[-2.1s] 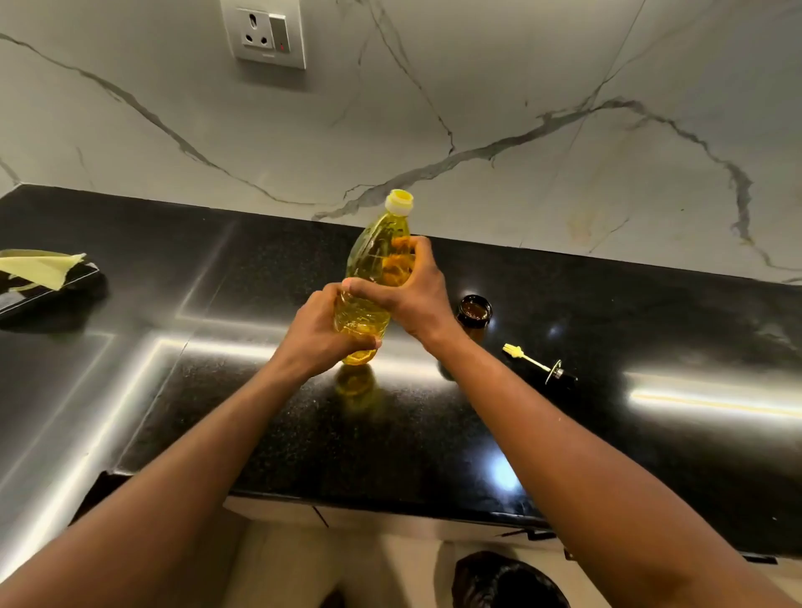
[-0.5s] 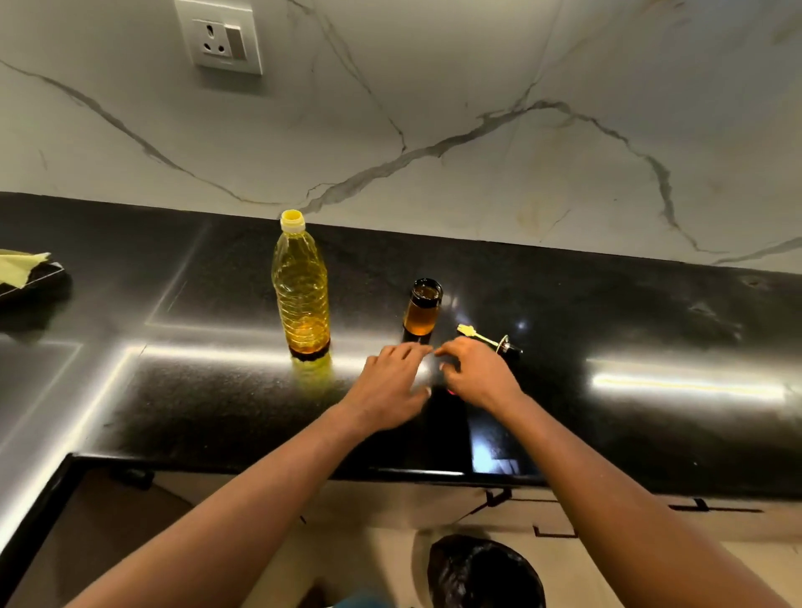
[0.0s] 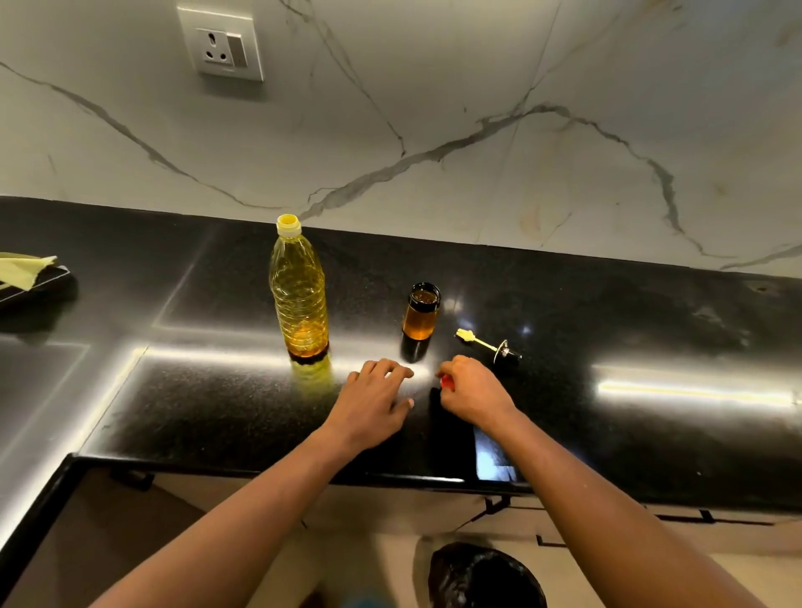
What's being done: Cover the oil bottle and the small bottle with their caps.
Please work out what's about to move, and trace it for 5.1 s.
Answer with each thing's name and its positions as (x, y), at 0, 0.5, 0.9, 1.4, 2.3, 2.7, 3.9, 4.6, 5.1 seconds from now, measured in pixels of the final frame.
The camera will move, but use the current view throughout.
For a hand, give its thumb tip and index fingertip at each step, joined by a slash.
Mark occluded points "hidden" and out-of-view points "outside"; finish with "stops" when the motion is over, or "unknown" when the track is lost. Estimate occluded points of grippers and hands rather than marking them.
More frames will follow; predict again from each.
red bottle cap: (446, 382) (346, 227) (284, 211) (290, 217) stops
black cap with yellow brush: (504, 352) (504, 352) (504, 352) (504, 352) (504, 352) (504, 352) (490, 266) (430, 285) (423, 289)
left hand: (413, 397)/(412, 369) (293, 254)/(279, 245) (297, 251)/(271, 211) (295, 247)/(282, 233) (331, 228)/(317, 201) (471, 346)/(476, 325) (449, 310)/(406, 276) (442, 309)/(409, 270) (442, 309)/(410, 272)
right hand: (448, 386)/(437, 377) (338, 234)/(346, 225) (281, 218)/(287, 207) (272, 223)/(288, 216) (366, 200)/(390, 233) (496, 315)/(499, 311) (493, 265)/(494, 259) (432, 290)/(423, 286) (419, 287)/(424, 282)

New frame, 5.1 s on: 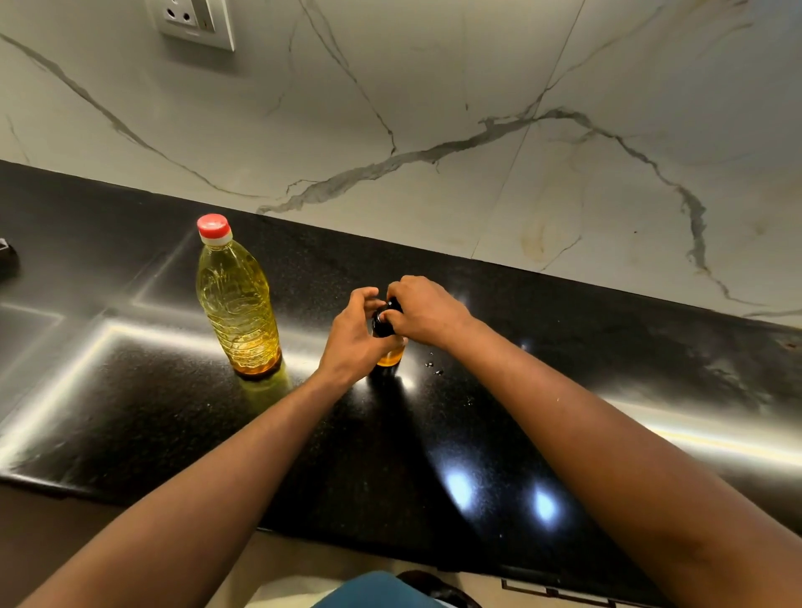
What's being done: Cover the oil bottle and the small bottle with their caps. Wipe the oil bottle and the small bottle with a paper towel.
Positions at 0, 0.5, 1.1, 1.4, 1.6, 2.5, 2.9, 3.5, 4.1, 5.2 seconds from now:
yellow paper towel: outside outside outside outside outside (10, 252) outside (88, 304) (181, 315) (275, 240)
left hand: (408, 341)/(378, 292) (396, 317)/(359, 257) (112, 163)/(22, 53) outside outside outside outside outside (24, 300)/(56, 291) (213, 245)/(215, 224)
right hand: (384, 311)/(393, 305) (384, 275)/(399, 247) (113, 105)/(137, 28) outside outside outside outside outside (36, 306)/(79, 288) (222, 266)/(211, 221)

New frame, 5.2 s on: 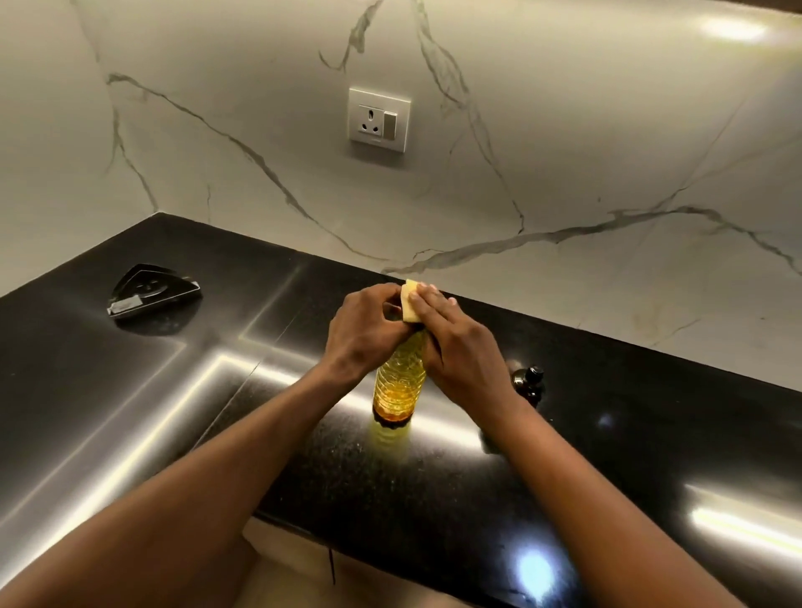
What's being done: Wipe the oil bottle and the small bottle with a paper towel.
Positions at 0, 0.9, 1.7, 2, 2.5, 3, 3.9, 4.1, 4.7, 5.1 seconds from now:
yellow paper towel: (411, 301) (429, 318) (436, 309) (437, 308) (438, 305) (442, 315) (438, 299) (439, 320) (441, 323) (437, 337)
left hand: (431, 315)/(418, 295) (425, 315)/(412, 291) (431, 317)/(419, 290) (429, 318)/(423, 289) (428, 321)/(425, 290) (427, 318)/(428, 293) (430, 317)/(431, 289) (430, 320)/(431, 288) (431, 325)/(435, 296) (428, 324)/(431, 295)
right hand: (426, 330)/(417, 293) (412, 347)/(431, 312) (434, 320)/(421, 307) (445, 305)/(418, 292) (444, 312)/(418, 305) (457, 292)/(410, 310) (437, 301)/(413, 296) (440, 321)/(416, 328) (448, 328)/(429, 331) (439, 335)/(428, 332)

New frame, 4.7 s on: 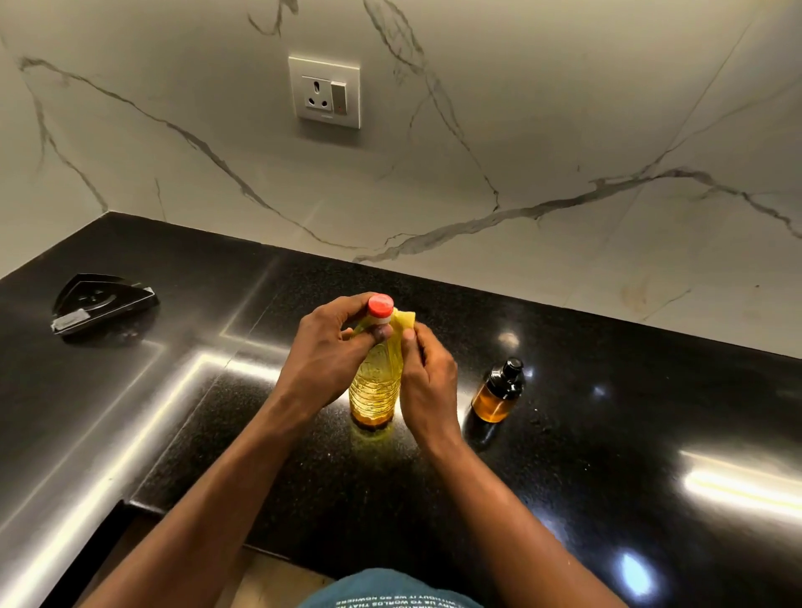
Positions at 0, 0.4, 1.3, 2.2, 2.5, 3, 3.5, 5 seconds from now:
right hand: (409, 330)/(389, 334) (402, 337)/(391, 334) (405, 345)/(402, 321) (397, 353)/(388, 334) (395, 341)/(389, 320) (400, 341)/(391, 331) (404, 331)/(391, 324) (406, 341)/(395, 341)

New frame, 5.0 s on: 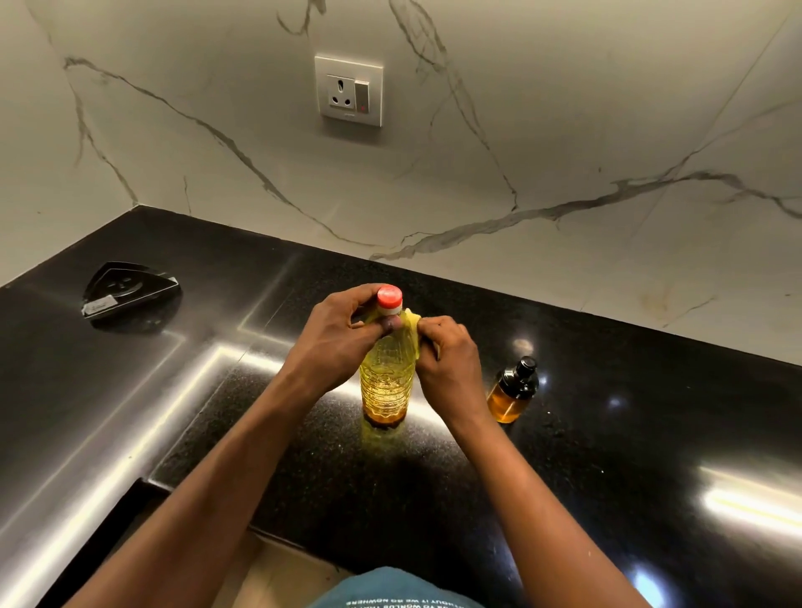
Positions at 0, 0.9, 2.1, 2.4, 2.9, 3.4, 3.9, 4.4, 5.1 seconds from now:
yellow paper towel: (411, 332) (415, 346) (414, 366) (413, 350) (411, 350) (409, 325) (411, 336) (418, 340) (415, 345)
left hand: (397, 322)/(400, 289) (396, 324)/(403, 290) (400, 329)/(399, 311) (400, 329)/(396, 300) (395, 328)/(394, 302) (404, 325)/(404, 307) (405, 326)/(405, 301) (402, 326)/(411, 305) (403, 326)/(403, 313)
right hand: (420, 334)/(409, 335) (420, 345)/(412, 333) (425, 360)/(415, 355) (415, 341)/(415, 320) (418, 340)/(410, 329) (410, 333)/(404, 315) (416, 337)/(407, 315) (423, 334)/(414, 317) (420, 350)/(409, 332)

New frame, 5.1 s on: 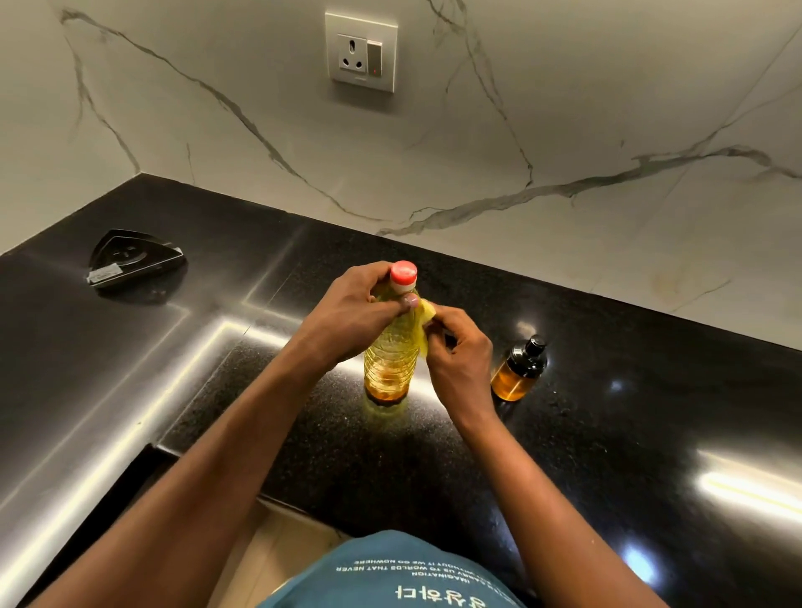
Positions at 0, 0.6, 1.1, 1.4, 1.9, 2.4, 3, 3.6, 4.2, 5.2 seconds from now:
yellow paper towel: (425, 320) (428, 328) (424, 321) (427, 321) (424, 318) (420, 297) (416, 295) (397, 275) (433, 274) (419, 311)
left hand: (415, 299)/(414, 286) (414, 304)/(410, 277) (412, 302)/(415, 283) (413, 305)/(410, 282) (411, 305)/(407, 279) (404, 303)/(405, 259) (404, 301)/(403, 270) (403, 297)/(408, 274) (404, 301)/(409, 274) (398, 293)/(405, 264)
right hand: (430, 325)/(419, 307) (436, 327)/(421, 314) (434, 321)/(421, 306) (435, 324)/(420, 310) (431, 318)/(419, 303) (427, 301)/(418, 283) (417, 299)/(407, 267) (418, 289)/(401, 271) (441, 263)/(433, 245) (428, 302)/(419, 283)

